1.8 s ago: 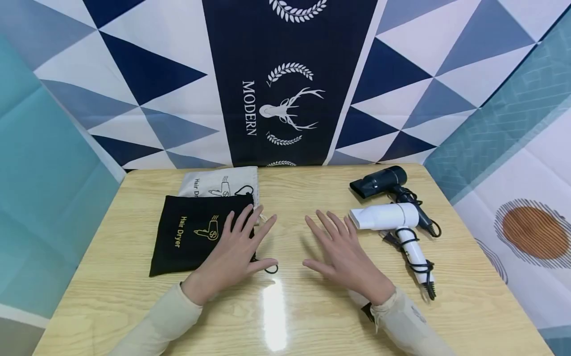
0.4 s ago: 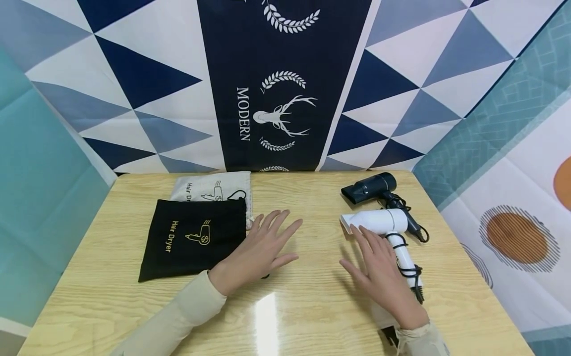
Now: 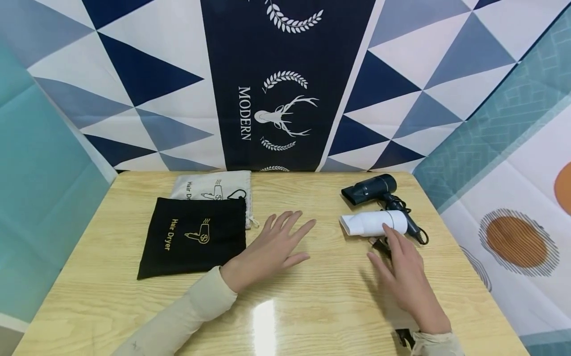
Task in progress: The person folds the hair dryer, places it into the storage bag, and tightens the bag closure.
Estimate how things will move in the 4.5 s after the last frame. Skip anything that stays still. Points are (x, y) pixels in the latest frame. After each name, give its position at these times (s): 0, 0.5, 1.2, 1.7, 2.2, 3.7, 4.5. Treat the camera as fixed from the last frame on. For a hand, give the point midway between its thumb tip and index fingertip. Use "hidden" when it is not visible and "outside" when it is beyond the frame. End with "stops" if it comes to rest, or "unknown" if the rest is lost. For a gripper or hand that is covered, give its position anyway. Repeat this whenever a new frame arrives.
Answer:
white folding hair dryer: (386, 225) (388, 227) (390, 229) (386, 228) (371, 235) (362, 233) (308, 229)
left hand: (322, 238) (340, 231) (364, 228) (373, 227) (371, 228) (361, 230) (313, 223)
right hand: (386, 239) (400, 248) (410, 250) (407, 249) (396, 252) (383, 256) (341, 242)

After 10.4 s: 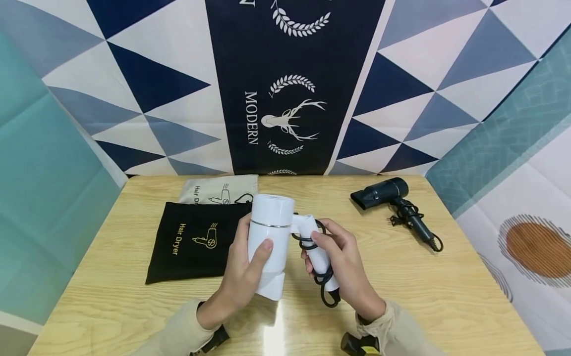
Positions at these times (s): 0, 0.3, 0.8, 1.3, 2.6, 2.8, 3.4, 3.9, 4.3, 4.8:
white folding hair dryer: (280, 242) (280, 244) (281, 248) (283, 258) (257, 227) (255, 227) (282, 213) (291, 212) (294, 215) (286, 217)
left hand: (278, 227) (275, 227) (276, 231) (279, 241) (251, 210) (251, 212) (265, 220) (257, 235) (255, 237) (245, 233)
right hand: (317, 231) (316, 231) (316, 233) (317, 239) (291, 246) (291, 253) (322, 224) (335, 226) (337, 224) (329, 226)

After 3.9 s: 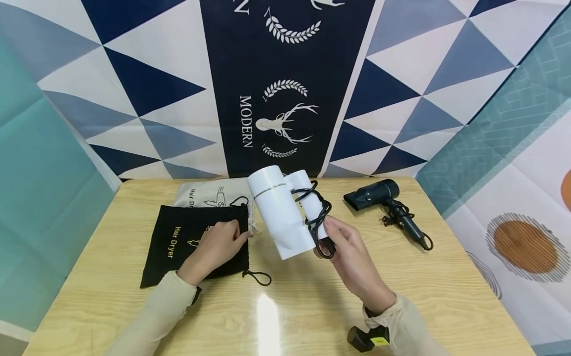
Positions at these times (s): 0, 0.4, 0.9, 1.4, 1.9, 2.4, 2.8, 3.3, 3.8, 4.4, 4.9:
white folding hair dryer: (285, 212) (288, 214) (280, 217) (277, 220) (274, 223) (268, 235) (260, 243) (252, 247) (248, 250) (241, 252) (243, 253)
black drawstring storage bag: (196, 244) (195, 243) (194, 241) (193, 239) (193, 239) (191, 239) stops
left hand: (252, 236) (250, 239) (240, 234) (239, 226) (236, 222) (235, 220) (235, 222) (235, 224) (236, 226) (226, 227) (234, 230)
right hand: (328, 224) (330, 223) (323, 225) (319, 226) (317, 230) (306, 235) (301, 246) (286, 245) (275, 239) stops

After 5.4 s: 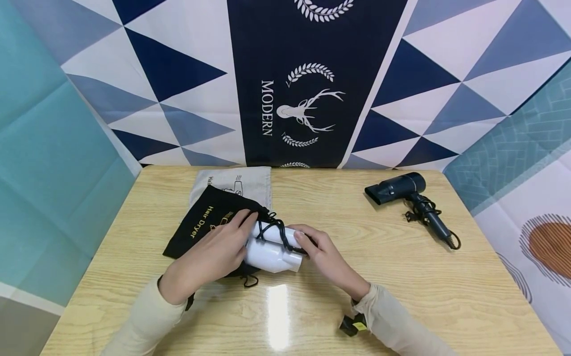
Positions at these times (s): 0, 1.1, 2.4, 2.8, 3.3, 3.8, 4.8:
white folding hair dryer: (267, 248) (271, 258) (284, 272) (287, 273) (290, 266) (295, 266) hidden
black drawstring storage bag: (216, 230) (224, 231) (235, 244) (238, 246) (242, 241) (250, 242) (254, 245)
left hand: (261, 229) (267, 236) (290, 249) (290, 251) (292, 249) (306, 253) (310, 262)
right hand: (299, 230) (294, 239) (301, 241) (299, 251) (304, 239) (304, 239) (294, 238)

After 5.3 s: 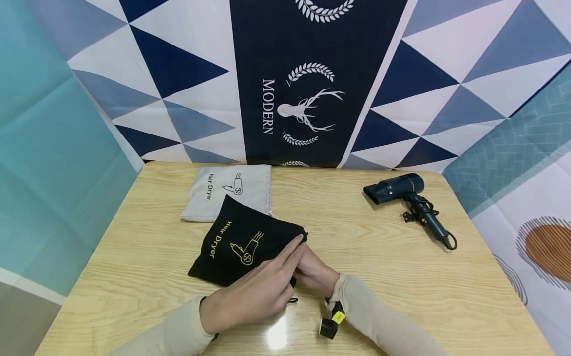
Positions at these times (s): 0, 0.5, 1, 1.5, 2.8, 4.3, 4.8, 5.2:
black drawstring storage bag: (245, 248) (245, 247) (251, 244) (252, 245) (257, 244) (251, 244) (256, 245) (258, 244)
left hand: (307, 262) (308, 256) (311, 282) (302, 300) (308, 312) unknown

